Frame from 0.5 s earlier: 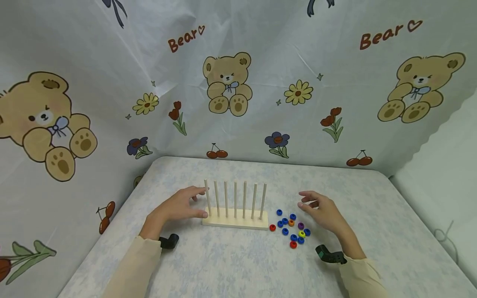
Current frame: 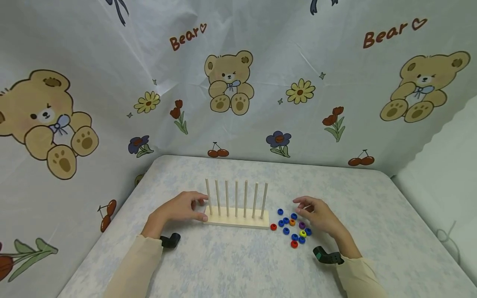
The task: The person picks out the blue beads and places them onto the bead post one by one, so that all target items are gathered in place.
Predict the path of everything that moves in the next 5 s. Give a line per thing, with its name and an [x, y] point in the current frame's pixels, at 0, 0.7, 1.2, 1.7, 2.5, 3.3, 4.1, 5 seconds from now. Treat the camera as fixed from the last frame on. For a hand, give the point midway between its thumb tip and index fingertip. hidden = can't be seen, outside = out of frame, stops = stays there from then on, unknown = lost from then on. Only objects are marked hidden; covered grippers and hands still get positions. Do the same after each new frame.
blue bead: [294, 216] [294, 216] [294, 215] [293, 215] [293, 207] [290, 187] [276, 175] [268, 178]
right hand: [298, 207] [296, 214] [296, 216] [296, 217] [295, 208] [293, 188] [280, 176] [271, 180]

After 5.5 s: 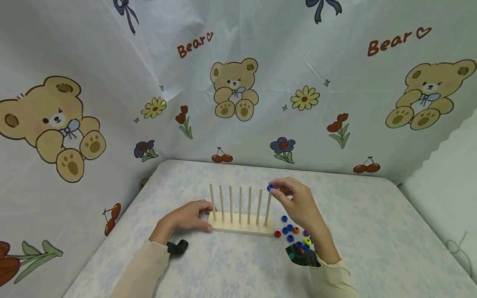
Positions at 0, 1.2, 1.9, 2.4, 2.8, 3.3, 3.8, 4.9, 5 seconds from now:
blue bead: [270, 188] [266, 224] stops
right hand: [273, 189] [279, 191] [291, 189] [292, 193] [290, 203] [289, 210] [287, 213] [286, 219] [286, 219]

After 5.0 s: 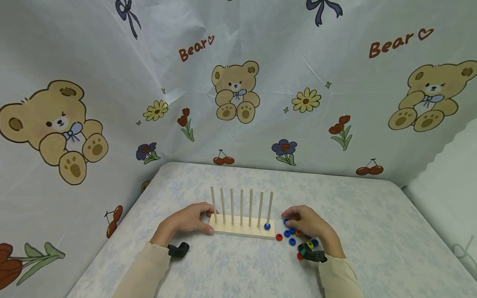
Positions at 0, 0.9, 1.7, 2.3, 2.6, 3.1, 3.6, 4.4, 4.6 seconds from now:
blue bead: [286, 222] [287, 221] [288, 214] [290, 202] [291, 196] [293, 187] [292, 181] [286, 181] [281, 183]
right hand: [288, 222] [289, 222] [291, 215] [293, 205] [294, 198] [296, 187] [296, 182] [288, 183] [284, 185]

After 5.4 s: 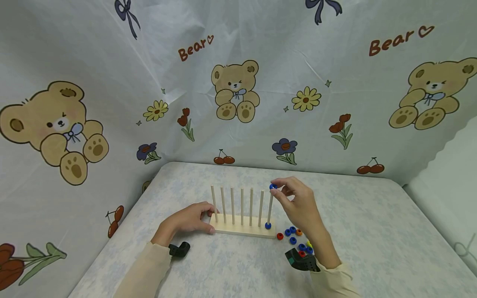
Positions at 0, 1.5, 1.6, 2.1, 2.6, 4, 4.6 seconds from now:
blue bead: [273, 187] [271, 191] [271, 191] [272, 192] [272, 192] [268, 222] [268, 222]
right hand: [275, 188] [273, 192] [274, 192] [274, 194] [274, 193] [294, 187] [305, 186]

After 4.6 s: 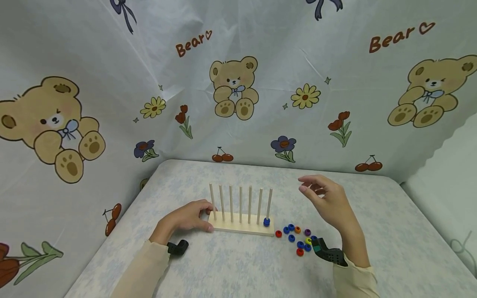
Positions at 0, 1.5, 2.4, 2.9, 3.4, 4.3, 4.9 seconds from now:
right hand: [304, 185] [325, 210] [323, 222] [319, 229] [317, 238] [317, 241] [317, 242]

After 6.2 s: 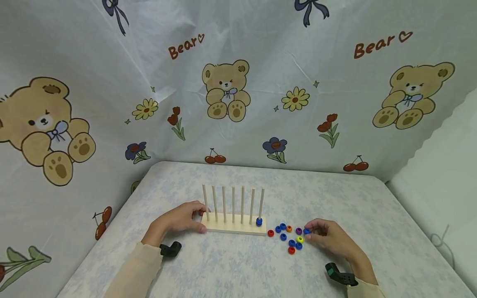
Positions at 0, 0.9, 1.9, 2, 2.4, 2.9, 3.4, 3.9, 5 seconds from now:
blue bead: [307, 232] [309, 221] [313, 192] [310, 191] [303, 185] [292, 182] [282, 181] [272, 185] [265, 188]
right hand: [308, 234] [311, 223] [315, 194] [313, 193] [305, 187] [294, 185] [284, 184] [274, 188] [266, 190]

